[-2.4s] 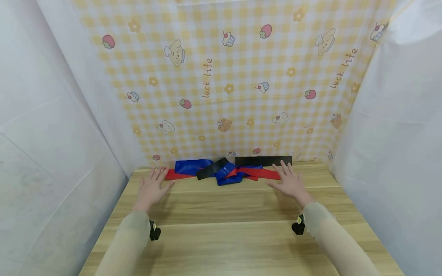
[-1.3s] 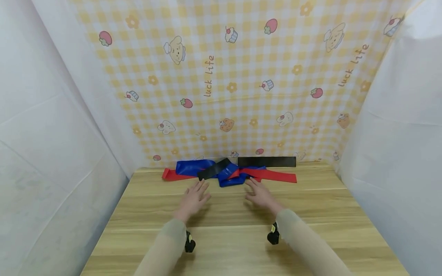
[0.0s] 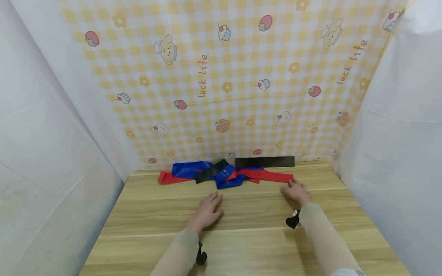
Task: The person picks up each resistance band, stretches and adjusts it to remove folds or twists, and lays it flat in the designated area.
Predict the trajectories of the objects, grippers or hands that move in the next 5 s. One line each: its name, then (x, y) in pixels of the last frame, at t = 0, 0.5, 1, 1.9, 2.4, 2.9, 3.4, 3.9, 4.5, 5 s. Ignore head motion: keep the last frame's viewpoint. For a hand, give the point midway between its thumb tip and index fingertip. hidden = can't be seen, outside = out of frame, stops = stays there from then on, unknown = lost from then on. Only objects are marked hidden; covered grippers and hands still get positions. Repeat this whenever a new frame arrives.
red resistance band: (264, 176) (255, 174) (247, 176) (237, 185) (235, 180) (232, 183) (229, 182) (232, 185) (234, 193) (229, 205)
left hand: (220, 204) (218, 199) (218, 192) (222, 197) (223, 184) (218, 191) (215, 196) (215, 199) (210, 209) (198, 219)
right hand: (284, 185) (266, 175) (238, 190) (223, 209) (234, 190) (234, 182) (236, 172) (246, 171) (257, 174) (256, 184)

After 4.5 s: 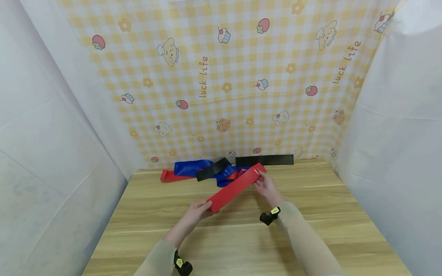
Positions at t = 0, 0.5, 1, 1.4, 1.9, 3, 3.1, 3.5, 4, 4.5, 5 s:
red resistance band: (235, 189) (229, 200) (222, 210) (220, 214) (215, 216) (211, 219) (211, 219) (208, 219) (206, 220) (202, 219) (201, 216)
left hand: (211, 204) (199, 214) (187, 220) (183, 221) (175, 216) (172, 220) (172, 220) (168, 218) (166, 212) (168, 201) (171, 190)
right hand: (257, 171) (256, 181) (254, 195) (252, 201) (249, 210) (243, 211) (242, 211) (240, 216) (238, 221) (233, 230) (227, 238)

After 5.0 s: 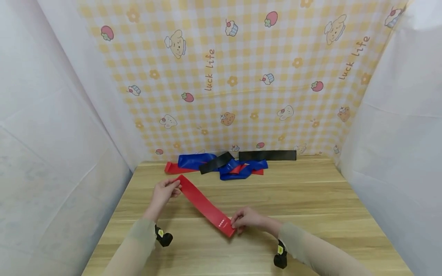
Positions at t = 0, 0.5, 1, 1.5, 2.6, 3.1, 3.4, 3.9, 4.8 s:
red resistance band: (204, 207) (201, 207) (198, 204) (195, 203) (192, 204) (192, 207) (192, 209) stops
left hand: (175, 181) (177, 176) (180, 171) (186, 169) (190, 174) (191, 179) (192, 184) (190, 183) (193, 186)
right hand: (229, 228) (218, 235) (209, 236) (195, 238) (183, 236) (184, 237) (185, 238) (184, 241) (185, 245)

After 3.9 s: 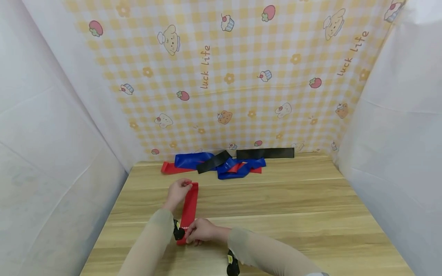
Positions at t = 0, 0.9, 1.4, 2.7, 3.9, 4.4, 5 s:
red resistance band: (189, 212) (189, 214) (190, 211) (191, 210) (195, 194) stops
left hand: (188, 184) (191, 186) (191, 184) (195, 192) (217, 181) (221, 181) (220, 178)
right hand: (182, 243) (184, 247) (184, 248) (185, 250) (235, 180) (243, 173) (245, 169)

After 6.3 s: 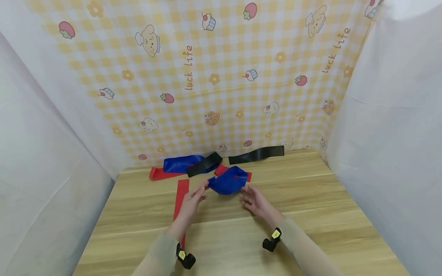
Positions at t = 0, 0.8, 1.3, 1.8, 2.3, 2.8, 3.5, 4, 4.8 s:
blue resistance band: (228, 183) (224, 195) (224, 195) (223, 195) (223, 195) (222, 189) (218, 190) (217, 202) (220, 210)
left hand: (203, 184) (197, 209) (198, 212) (196, 210) (197, 211) (192, 202) (177, 201) (176, 210) (180, 216)
right hand: (243, 189) (241, 193) (242, 186) (241, 176) (239, 175) (248, 168) (252, 182) (252, 194) (254, 206)

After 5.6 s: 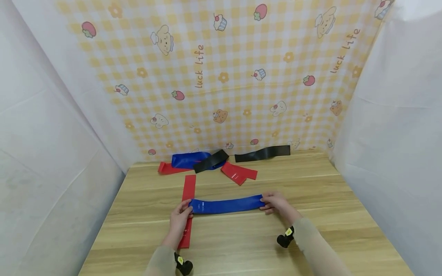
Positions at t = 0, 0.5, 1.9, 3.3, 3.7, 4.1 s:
blue resistance band: (227, 206) (226, 207) (223, 203) (218, 205) stops
left hand: (188, 205) (186, 205) (186, 204) (193, 236) (196, 242) (199, 245)
right hand: (260, 200) (259, 202) (252, 186) (235, 172) (232, 172) (228, 172)

